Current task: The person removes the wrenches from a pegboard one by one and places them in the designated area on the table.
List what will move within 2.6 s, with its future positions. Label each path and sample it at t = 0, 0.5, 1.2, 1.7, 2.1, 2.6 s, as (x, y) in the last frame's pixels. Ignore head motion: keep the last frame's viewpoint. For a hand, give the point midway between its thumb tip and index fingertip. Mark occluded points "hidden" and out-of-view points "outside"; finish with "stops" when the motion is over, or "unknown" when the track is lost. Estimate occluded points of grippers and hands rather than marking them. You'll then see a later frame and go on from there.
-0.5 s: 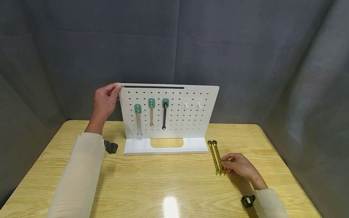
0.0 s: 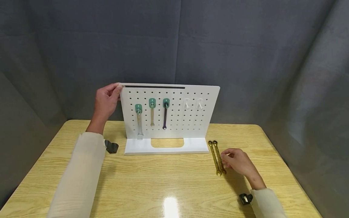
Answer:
right hand: (218, 153) (201, 147) (180, 131) (171, 125) (168, 124) (167, 124)

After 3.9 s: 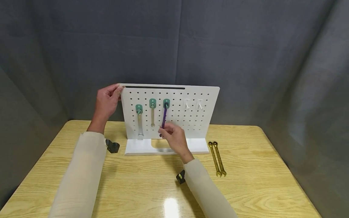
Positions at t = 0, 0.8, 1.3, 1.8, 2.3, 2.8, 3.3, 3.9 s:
right hand: (161, 128) (164, 131) stops

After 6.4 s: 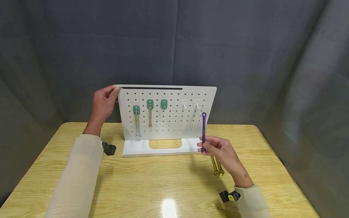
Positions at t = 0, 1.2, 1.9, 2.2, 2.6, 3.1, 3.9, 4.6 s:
purple wrench: (204, 132) (222, 153) stops
right hand: (201, 140) (223, 154) (225, 156) (223, 157) (223, 157) (223, 156) (195, 148) (165, 132)

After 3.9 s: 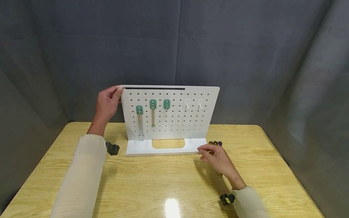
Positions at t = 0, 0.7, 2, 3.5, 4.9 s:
right hand: (198, 148) (168, 132) (156, 126) (155, 129) (150, 125)

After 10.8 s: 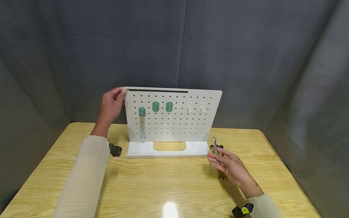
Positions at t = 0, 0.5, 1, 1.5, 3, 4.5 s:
small silver wrench: (216, 151) (230, 155) (233, 158) (232, 158) (228, 158) (228, 158)
right hand: (214, 149) (228, 153) (232, 156) (231, 155) (232, 154) (184, 145)

